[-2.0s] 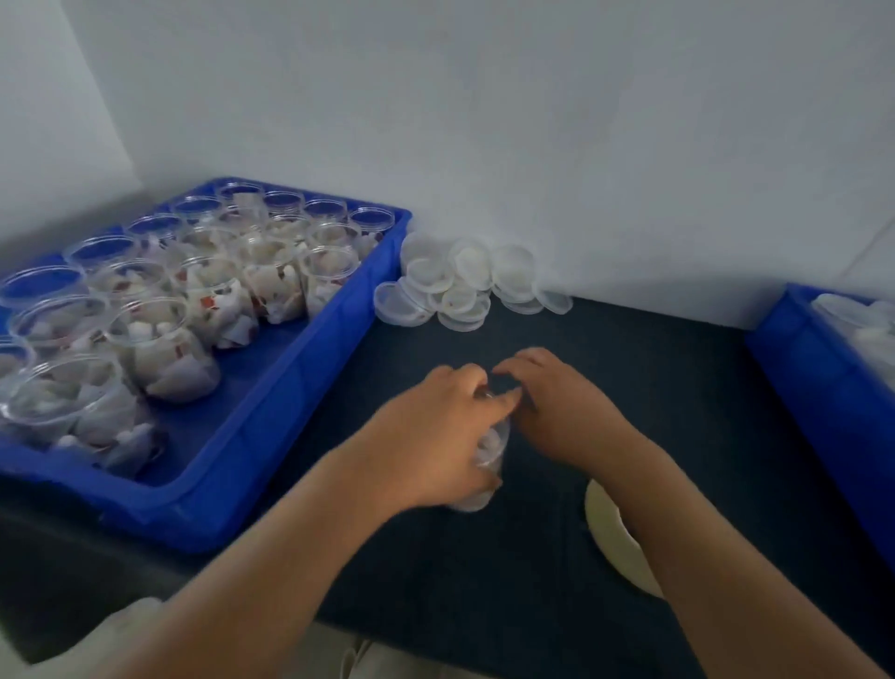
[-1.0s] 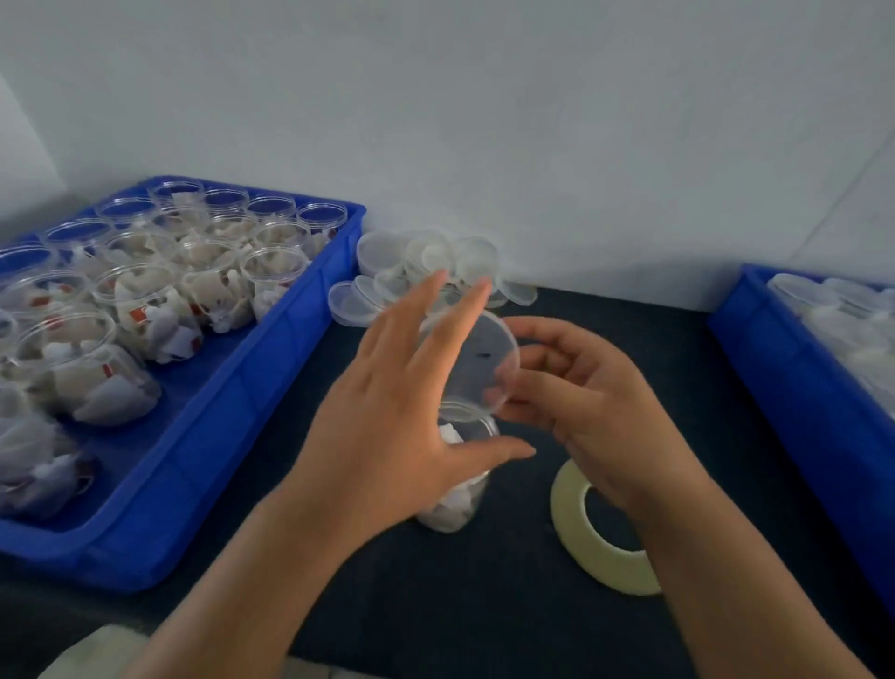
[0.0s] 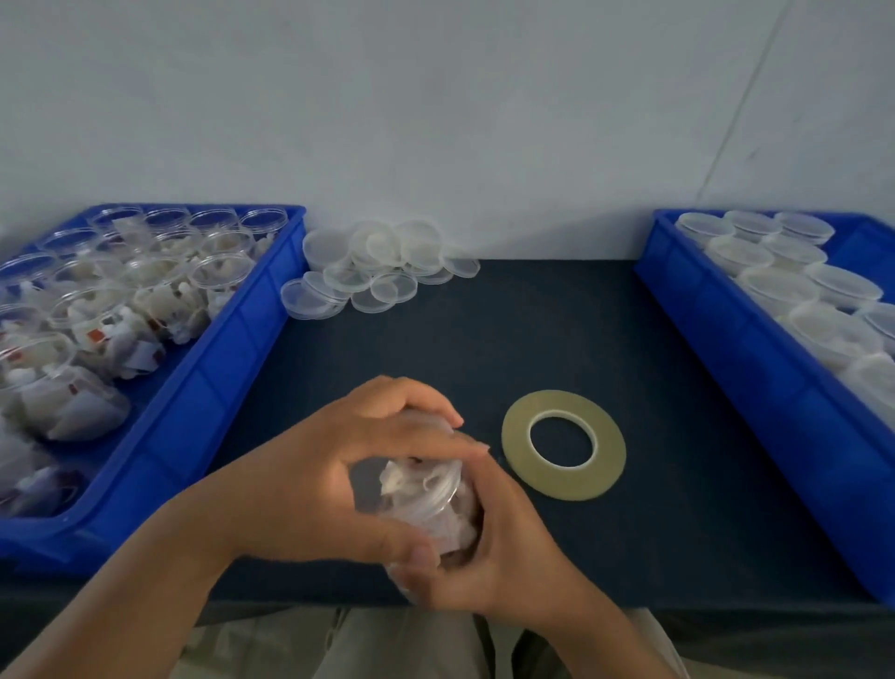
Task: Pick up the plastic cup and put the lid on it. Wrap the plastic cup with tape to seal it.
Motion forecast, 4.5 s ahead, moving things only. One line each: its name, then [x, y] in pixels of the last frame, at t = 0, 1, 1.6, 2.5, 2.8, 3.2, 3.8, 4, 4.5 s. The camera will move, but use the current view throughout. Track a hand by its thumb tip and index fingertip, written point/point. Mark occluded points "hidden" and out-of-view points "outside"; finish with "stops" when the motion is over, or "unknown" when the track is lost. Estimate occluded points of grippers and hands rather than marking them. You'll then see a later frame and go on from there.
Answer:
clear plastic cup of tea bags: [431, 507] [459, 558] [429, 521] [438, 450] [438, 450] [438, 450] [446, 499] [438, 508] [437, 506]
translucent round plastic lid: [406, 473] [440, 537] [421, 496] [434, 419] [434, 419] [434, 419] [445, 426] stops
yellowish tape roll: [564, 444] [564, 444] [564, 444] [564, 465] [559, 487] [549, 458] [530, 453] [531, 449] [530, 443]
left hand: [446, 546]/[484, 447] [499, 611]/[475, 447] [460, 551]/[453, 421] [543, 476]/[525, 427] [537, 473]/[531, 469] [475, 467]/[465, 431] [441, 428]/[429, 375] [446, 435]/[436, 423] [491, 446]/[431, 410]
right hand: [399, 545]/[413, 445] [441, 607]/[443, 486] [392, 584]/[423, 454] [549, 518]/[559, 501] [541, 547]/[558, 478] [541, 490]/[515, 487] [504, 457]/[493, 476] [502, 452]/[504, 483] [490, 451]/[492, 478]

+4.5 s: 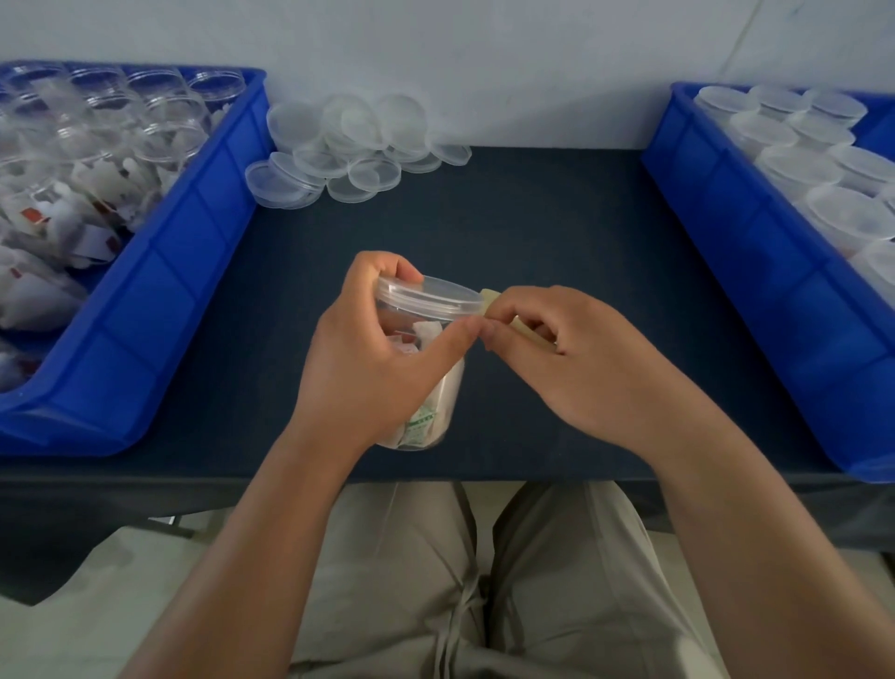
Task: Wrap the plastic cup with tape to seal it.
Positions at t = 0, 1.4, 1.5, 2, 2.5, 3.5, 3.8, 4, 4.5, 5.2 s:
clear plastic cup of tea bags: [422, 372] [418, 392] [430, 382] [415, 376] [425, 398] [409, 373] [390, 394] [407, 410] [419, 394] [412, 400]
translucent round plastic lid: [429, 295] [435, 309] [442, 305] [427, 301] [440, 314] [417, 304] [403, 313] [425, 323] [430, 314] [426, 308]
yellowish tape roll: [522, 322] [542, 336] [548, 331] [537, 333] [549, 343] [513, 357] [546, 347] [539, 358] [532, 354] [539, 330]
left hand: [481, 314]/[416, 280] [430, 303]/[442, 296] [420, 298]/[415, 263] [456, 318]/[419, 260] [432, 321]/[447, 315] [449, 299]/[422, 256] [408, 286]/[411, 270] [392, 281]/[442, 317] [478, 334]/[421, 263] [438, 299]/[448, 318]
right hand: [479, 322]/[481, 351] [502, 326]/[486, 338] [509, 323]/[493, 334] [498, 326]/[484, 330] [495, 326]/[475, 342] [469, 345]/[460, 315] [497, 345]/[483, 335] [477, 339]/[460, 363] [486, 332]/[477, 359] [510, 320]/[482, 316]

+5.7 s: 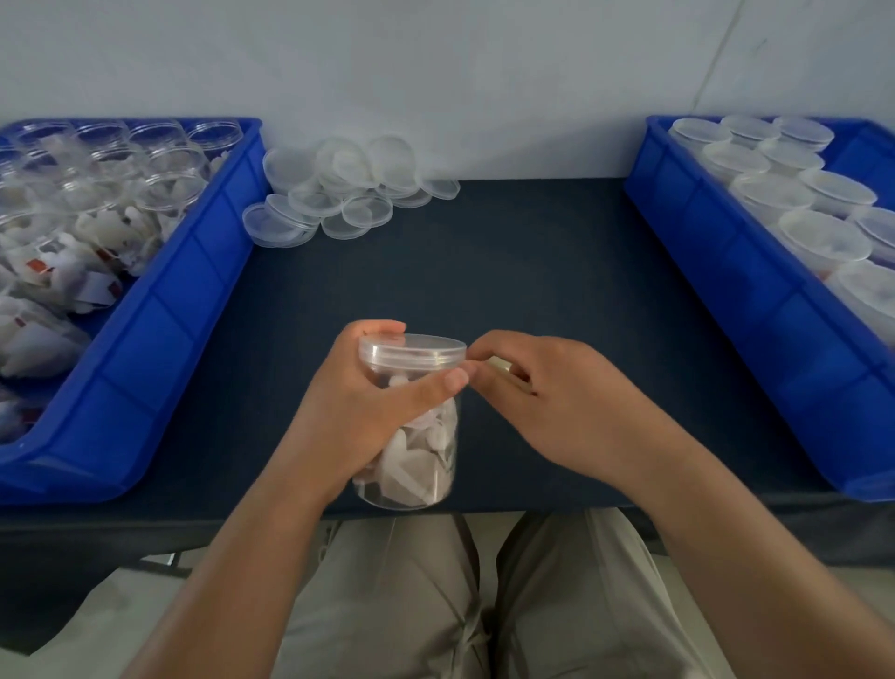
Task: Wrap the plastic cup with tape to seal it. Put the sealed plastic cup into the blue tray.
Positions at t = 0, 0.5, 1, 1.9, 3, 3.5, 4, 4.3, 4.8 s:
clear plastic cup of tea bags: [410, 428] [382, 419] [390, 438] [402, 481] [454, 522] outside outside outside hidden
translucent round plastic lid: [413, 350] [388, 342] [393, 349] [402, 397] [477, 449] outside outside outside hidden
yellowish tape roll: [512, 371] [490, 384] [511, 370] [606, 336] [574, 358] stops
left hand: [457, 374]/[411, 313] [431, 347]/[382, 278] [402, 358]/[408, 317] [429, 448]/[417, 348] unknown
right hand: [469, 358]/[465, 372] [457, 379]/[442, 370] [468, 356]/[458, 384] [549, 327]/[539, 335] [509, 514]/[449, 368] outside outside outside outside/[885, 153]

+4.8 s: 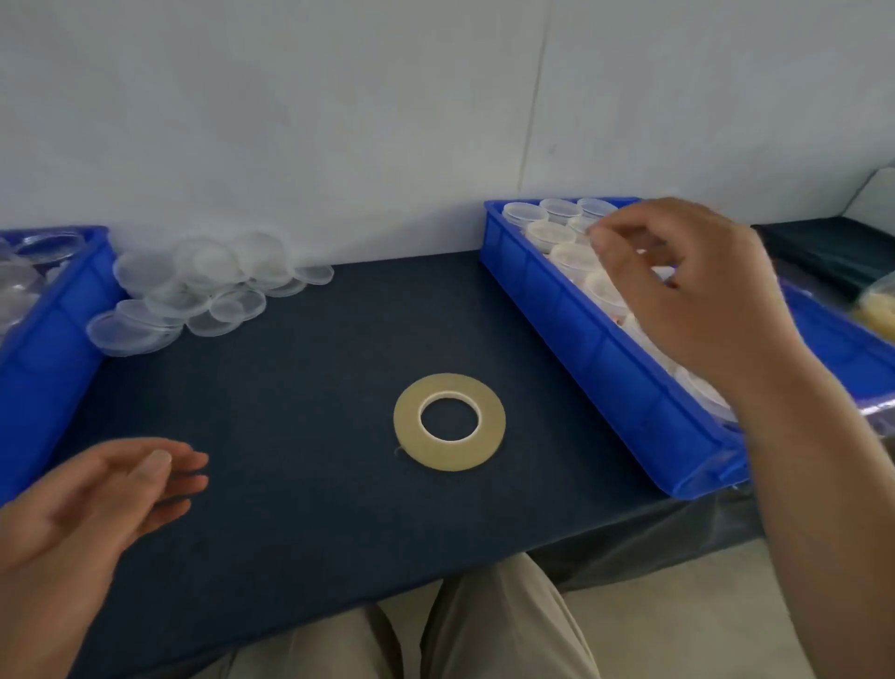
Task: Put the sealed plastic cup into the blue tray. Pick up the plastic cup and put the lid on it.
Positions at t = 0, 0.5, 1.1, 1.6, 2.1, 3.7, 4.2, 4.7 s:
clear plastic cup of tea bags: outside outside outside outside [216, 436] [262, 461] [258, 614] [290, 614]
translucent round plastic lid: [236, 304] [236, 304] [236, 304] [236, 304] [236, 304] [284, 440] [288, 596] [292, 594]
left hand: [143, 454]/[180, 461] outside outside outside [267, 460]/[233, 451] [323, 442]/[291, 428] [327, 611]/[356, 578] [351, 557]/[375, 530]
right hand: [610, 228]/[596, 249] [229, 555]/[298, 571] [262, 535]/[316, 558] [258, 516]/[275, 538] [260, 338]/[250, 340] [215, 529]/[239, 447] unknown

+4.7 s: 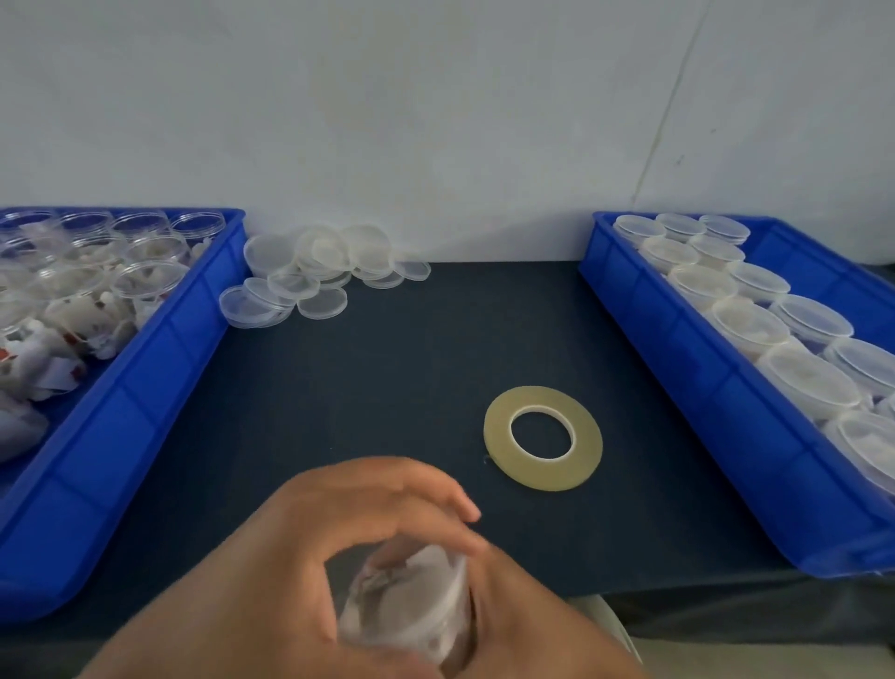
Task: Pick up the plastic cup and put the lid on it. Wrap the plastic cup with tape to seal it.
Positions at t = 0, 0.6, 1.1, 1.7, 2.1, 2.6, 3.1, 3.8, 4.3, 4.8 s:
yellowish tape roll: [543, 437] [543, 437] [543, 437] [526, 436] [508, 475] [473, 486] [487, 435] [465, 452] [465, 456] [467, 463]
clear plastic cup of tea bags: [417, 616] [428, 508] [395, 490] [377, 443] [377, 443] [377, 443] [376, 437] [374, 490] [372, 492] [375, 499]
translucent round plastic lid: [399, 588] [423, 463] [392, 452] [370, 410] [370, 410] [370, 410] [373, 407] [376, 424] stops
left hand: [477, 570]/[503, 548] [472, 507]/[452, 409] [422, 493]/[409, 387] [458, 449]/[438, 389] [452, 440]/[454, 443] [448, 495]/[444, 498] [429, 444]/[341, 382] [377, 430]/[367, 410] [430, 450]/[368, 405] [412, 442]/[370, 410]
right hand: [386, 576]/[373, 490] [397, 551]/[427, 442] [480, 510]/[500, 415] [517, 468]/[531, 457] [494, 531]/[511, 510] [476, 503]/[450, 485] [468, 463]/[450, 463] [435, 441]/[438, 473] [427, 445]/[426, 472] [422, 445]/[436, 480]

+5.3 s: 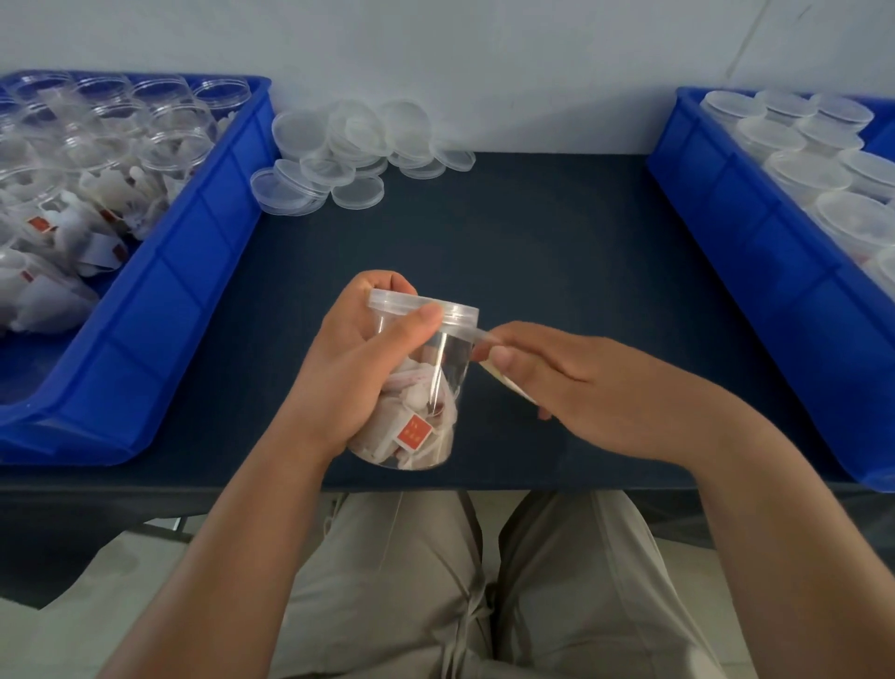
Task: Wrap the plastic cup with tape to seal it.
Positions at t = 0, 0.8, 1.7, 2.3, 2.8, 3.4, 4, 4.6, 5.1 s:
yellowish tape roll: [517, 375] [544, 352] [536, 350] [553, 343] [550, 349] [541, 355] [543, 344] [537, 338] [527, 367]
clear plastic cup of tea bags: [413, 386] [423, 402] [440, 390] [428, 400] [431, 399] [439, 384] [426, 393] [433, 395] [417, 395]
translucent round plastic lid: [424, 311] [440, 322] [453, 315] [446, 313] [452, 319] [449, 314] [447, 318] [455, 317] [433, 319]
left hand: [432, 308]/[416, 303] [424, 318]/[448, 319] [491, 318]/[443, 271] [444, 299]/[449, 303] [422, 299]/[439, 297] [480, 341]/[412, 263] [463, 295]/[422, 258] [441, 273]/[461, 309] [465, 297]/[429, 267]
right hand: [496, 349]/[465, 348] [499, 338]/[470, 346] [490, 333]/[480, 330] [523, 333]/[493, 334] [505, 337]/[484, 347] [492, 332]/[480, 336] [516, 331]/[489, 335] [494, 316]/[479, 341] [496, 344]/[466, 314]

